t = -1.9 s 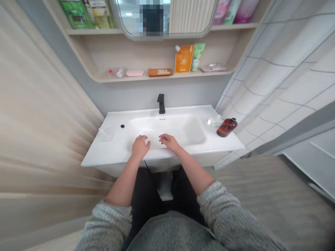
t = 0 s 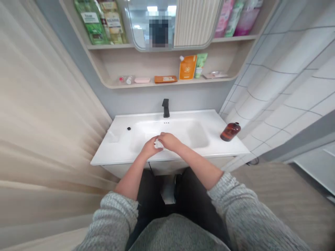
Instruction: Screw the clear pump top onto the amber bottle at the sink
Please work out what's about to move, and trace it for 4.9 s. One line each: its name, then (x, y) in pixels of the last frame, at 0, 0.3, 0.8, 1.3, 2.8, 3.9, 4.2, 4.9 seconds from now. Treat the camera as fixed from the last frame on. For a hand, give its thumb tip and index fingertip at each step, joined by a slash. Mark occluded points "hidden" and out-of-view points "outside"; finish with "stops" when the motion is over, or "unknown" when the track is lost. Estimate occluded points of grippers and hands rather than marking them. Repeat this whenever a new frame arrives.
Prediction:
clear pump top with tube: hidden (159, 141) (159, 141) (159, 142) (157, 140) (157, 139) (154, 135) (155, 133)
left hand: (162, 149)/(160, 136) (161, 147)/(158, 136) (159, 144)/(160, 136) (161, 140)/(163, 138) (161, 144)/(158, 134) (160, 141)/(157, 134) (158, 136)/(156, 130) (158, 136)/(156, 130)
right hand: (160, 140)/(158, 141) (163, 147)/(162, 135) (160, 151)/(163, 140) (161, 150)/(162, 140) (160, 152)/(161, 141) stops

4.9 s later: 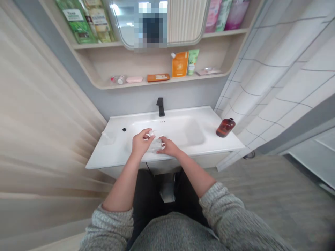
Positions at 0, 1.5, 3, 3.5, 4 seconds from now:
clear plastic bottle: (157, 145) (159, 144) (154, 141) (152, 140) (150, 137)
clear pump top with tube: (150, 134) (103, 151) (108, 151) stops
amber bottle: (226, 127) (226, 127) (226, 127) (217, 127) (172, 135)
left hand: (154, 136)/(151, 130) (105, 153)/(105, 149) (156, 146)/(151, 137) (155, 145)/(149, 137) (153, 143)/(148, 134)

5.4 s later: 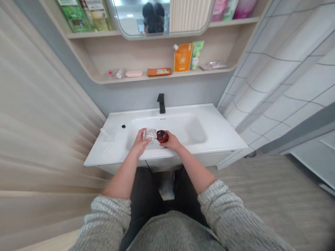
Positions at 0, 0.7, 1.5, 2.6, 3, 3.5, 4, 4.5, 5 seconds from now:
left hand: (152, 140)/(146, 130) (153, 139)/(148, 128) (152, 139)/(149, 127) (152, 138)/(149, 126) stops

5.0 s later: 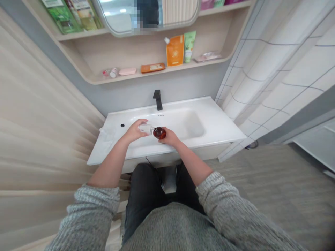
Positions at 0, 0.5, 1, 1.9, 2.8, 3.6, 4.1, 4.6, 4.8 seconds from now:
clear plastic bottle: (146, 128) (145, 128) (146, 128) (147, 128) (151, 122) (156, 119) (159, 119) (162, 117) (162, 117)
left hand: (149, 134)/(148, 122) (149, 134)/(148, 121) (149, 134)/(149, 121) (150, 134)/(151, 121) (152, 129)/(156, 117) (154, 126)/(161, 115) (156, 125)/(164, 115) (160, 125)/(166, 115) (160, 126)/(167, 115)

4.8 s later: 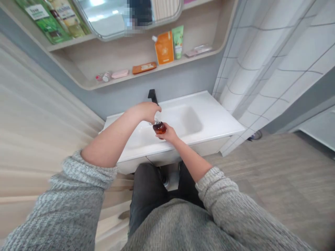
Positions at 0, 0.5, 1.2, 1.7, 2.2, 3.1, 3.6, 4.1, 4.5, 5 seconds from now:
clear plastic bottle: (157, 116) (158, 116) (158, 116) (153, 117) (139, 131) (141, 135) (143, 135) (143, 134) (143, 134) (148, 135)
amber bottle: (160, 128) (160, 129) (159, 129) (160, 129) (159, 130) (184, 117) (202, 115) (218, 113) stops
left hand: (156, 125)/(162, 114) (154, 125)/(162, 114) (154, 124)/(161, 115) (152, 126)/(156, 113) (142, 135)/(134, 130) (145, 138)/(139, 131) (145, 139)/(139, 132) (146, 139)/(139, 132) (146, 140)/(140, 133) (144, 140)/(143, 131)
right hand: (156, 136)/(159, 125) (156, 136)/(159, 125) (156, 136)/(159, 125) (156, 137)/(159, 125) (156, 137)/(159, 126) (180, 123)/(185, 113) unknown

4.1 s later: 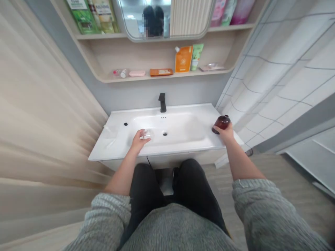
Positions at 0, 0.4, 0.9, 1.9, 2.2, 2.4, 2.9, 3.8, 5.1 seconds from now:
clear plastic bottle: (148, 134) (148, 134) (154, 135) (155, 137) stops
clear pump top with tube: (110, 144) (110, 144) (110, 144) (138, 133) (145, 131) (152, 130) (153, 134) stops
left hand: (151, 139)/(145, 131) (152, 140)/(146, 132) (150, 139)/(149, 130) (142, 135)/(140, 132) (148, 134)/(149, 131) (152, 133)/(154, 129) (153, 135)/(156, 135) (155, 135)/(153, 134) (154, 134)/(154, 136)
right hand: (213, 126)/(226, 119) (185, 136)/(187, 129) (154, 144)/(156, 134) (154, 144)/(156, 133) (154, 145)/(155, 133) stops

